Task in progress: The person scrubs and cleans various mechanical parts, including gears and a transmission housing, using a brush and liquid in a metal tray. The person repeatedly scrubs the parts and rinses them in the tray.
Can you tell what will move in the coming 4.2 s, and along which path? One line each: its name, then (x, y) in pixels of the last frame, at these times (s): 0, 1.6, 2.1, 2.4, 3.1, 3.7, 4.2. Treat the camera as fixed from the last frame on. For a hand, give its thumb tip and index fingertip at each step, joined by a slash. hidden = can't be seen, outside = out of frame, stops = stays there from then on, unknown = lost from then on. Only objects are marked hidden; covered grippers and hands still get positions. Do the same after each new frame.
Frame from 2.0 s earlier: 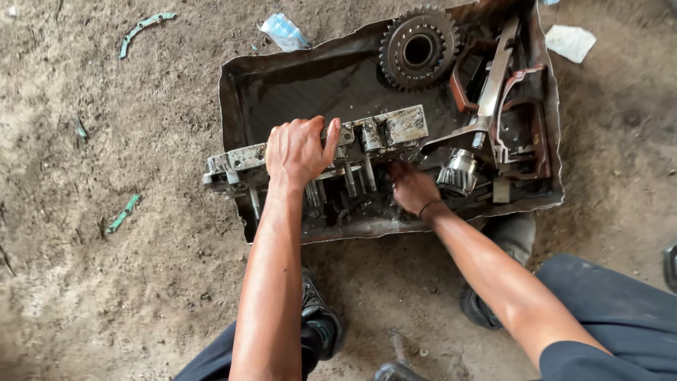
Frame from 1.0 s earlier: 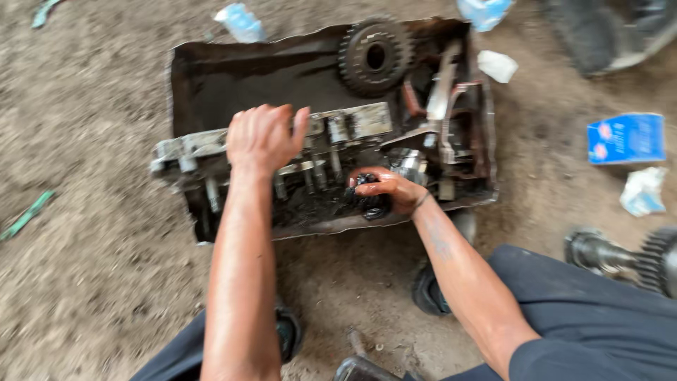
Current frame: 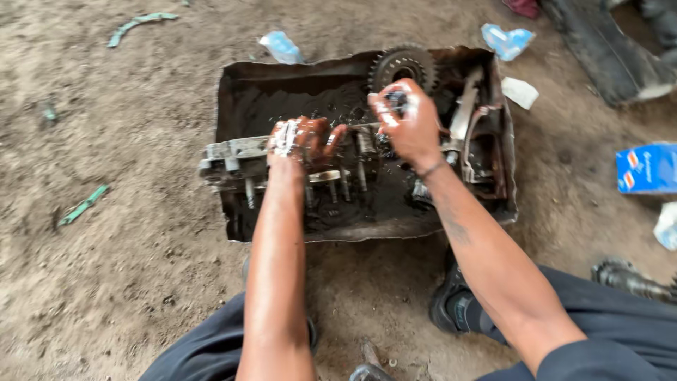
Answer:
grey metal housing with studs: (307, 169) (255, 216) (255, 216) (255, 216) (255, 216) (352, 205) (376, 188)
dark wet scrubber: (396, 104) hidden hidden (322, 143) (351, 149) (374, 154) (382, 163)
left hand: (344, 130)/(324, 140) (399, 163)/(376, 152) (367, 159)/(345, 147) (370, 148)/(348, 136) (387, 120)/(368, 109) (355, 147)/(337, 156) (360, 137)/(344, 145)
right hand: (371, 104)/(383, 100) (322, 143)/(326, 127) (314, 165)/(317, 149) (327, 167)/(330, 152) (343, 188)/(347, 175) (370, 163)/(379, 136) (379, 167)/(387, 143)

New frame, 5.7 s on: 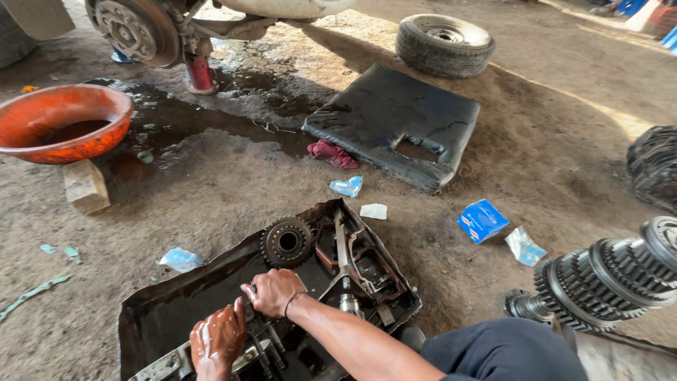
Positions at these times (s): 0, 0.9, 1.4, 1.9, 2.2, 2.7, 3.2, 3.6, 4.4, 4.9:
grey metal housing with studs: (235, 351) (212, 368) (209, 366) (211, 359) (210, 361) (203, 363) (200, 365) (200, 361) (212, 349) (204, 364)
dark wet scrubber: (252, 290) (256, 300) (249, 285) (270, 313) (258, 292) (255, 270) (278, 307) (278, 281) (278, 285) (272, 275)
right hand: (245, 287)/(262, 292) (248, 295)/(262, 294) (242, 282)/(260, 289) (262, 308)/(259, 293) (254, 286)/(265, 292) (248, 266)/(262, 270) (275, 306)/(272, 291) (270, 276)/(279, 276) (271, 283)/(276, 276) (266, 276)/(277, 278)

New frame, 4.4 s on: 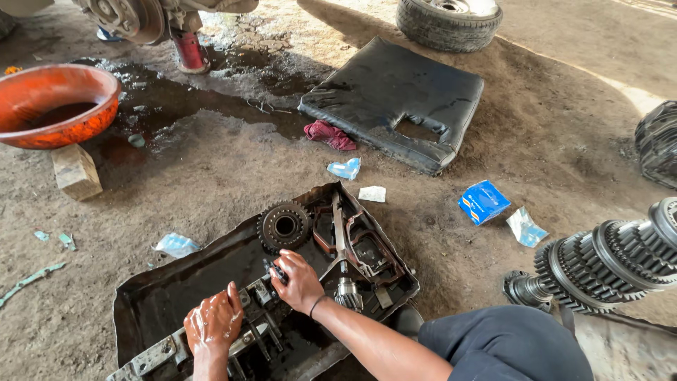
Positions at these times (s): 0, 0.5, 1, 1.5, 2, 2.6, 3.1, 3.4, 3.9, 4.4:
grey metal housing with studs: (214, 337) (210, 349) (209, 354) (213, 346) (207, 347) (212, 344) (212, 341) (213, 345) stops
dark wet scrubber: (278, 272) (272, 262) (269, 249) (283, 287) (273, 262) (274, 274) (276, 277) (269, 263) (266, 249) (276, 288)
right hand: (271, 270)/(276, 263) (266, 262)/(277, 264) (260, 250)/(274, 248) (278, 286)/(280, 275) (267, 261)/(279, 269) (271, 270)/(276, 266) (269, 276)/(275, 267) (264, 260)/(278, 268) (258, 251)/(272, 255) (273, 294)/(271, 272)

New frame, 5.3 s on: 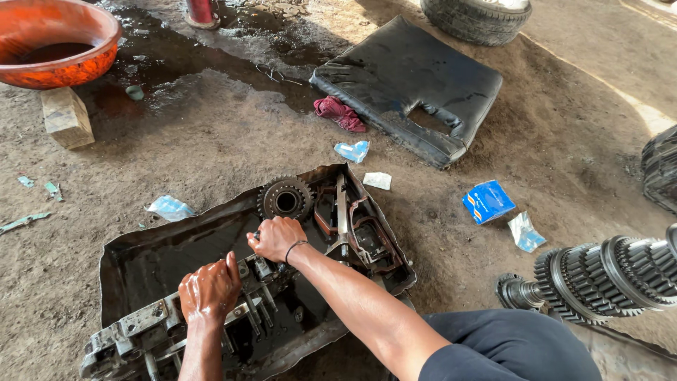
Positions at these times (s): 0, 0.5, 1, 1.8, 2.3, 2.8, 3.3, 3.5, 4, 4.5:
dark wet scrubber: (257, 236) (269, 253) (266, 247) (267, 245) (269, 257) (260, 230) (272, 266) (270, 269) (244, 242) (260, 260)
right hand: (249, 235)/(267, 241) (262, 247)/(265, 244) (258, 242)/(271, 244) (259, 239)/(267, 242) (261, 255)/(264, 243) (244, 229)/(267, 239) (264, 258)/(263, 243) (265, 267)/(265, 250) (227, 236)/(247, 248) (247, 255)/(257, 252)

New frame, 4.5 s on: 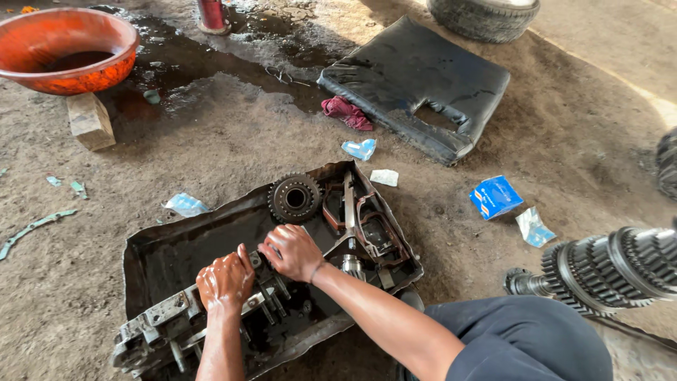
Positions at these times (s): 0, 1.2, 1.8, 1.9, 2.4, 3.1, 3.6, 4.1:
grey metal housing with studs: (217, 305) (216, 304) (215, 304) (215, 304) (213, 302) (221, 295) (226, 291) (224, 291)
dark wet scrubber: (273, 251) (273, 228) (287, 238) (289, 238) (277, 221) (288, 229) (257, 244) (320, 269)
left hand: (242, 245)/(238, 272) (240, 245)/(237, 273) (241, 244)/(238, 273) (241, 245)/(238, 276) (241, 245)/(237, 273) (237, 238)/(236, 258) (238, 233)/(238, 259) (239, 231)/(237, 259)
right hand: (260, 246)/(269, 243) (264, 225)/(276, 233) (285, 236)/(282, 223) (280, 235)/(283, 232) (271, 218)/(282, 225) (288, 231)/(289, 226) (259, 242)/(256, 234) (320, 274)/(314, 262)

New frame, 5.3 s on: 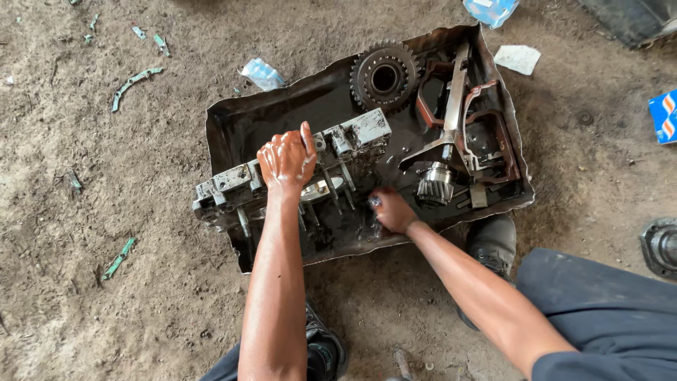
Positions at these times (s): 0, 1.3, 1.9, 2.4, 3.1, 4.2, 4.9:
dark wet scrubber: (376, 203) (381, 143) (367, 178) (371, 171) (369, 177) (373, 189) (368, 213)
left hand: (304, 124)/(298, 153) (307, 114)/(298, 138) (309, 112)/(300, 137) (308, 109)/(301, 138) (310, 109)/(301, 134) (301, 110)/(290, 140) (307, 120)/(299, 143)
right hand: (377, 207)/(369, 197) (370, 160)/(371, 147) (364, 180)/(366, 166) (368, 173)/(367, 160) (365, 184)/(365, 166) (368, 192)/(372, 180) (468, 188)/(478, 187)

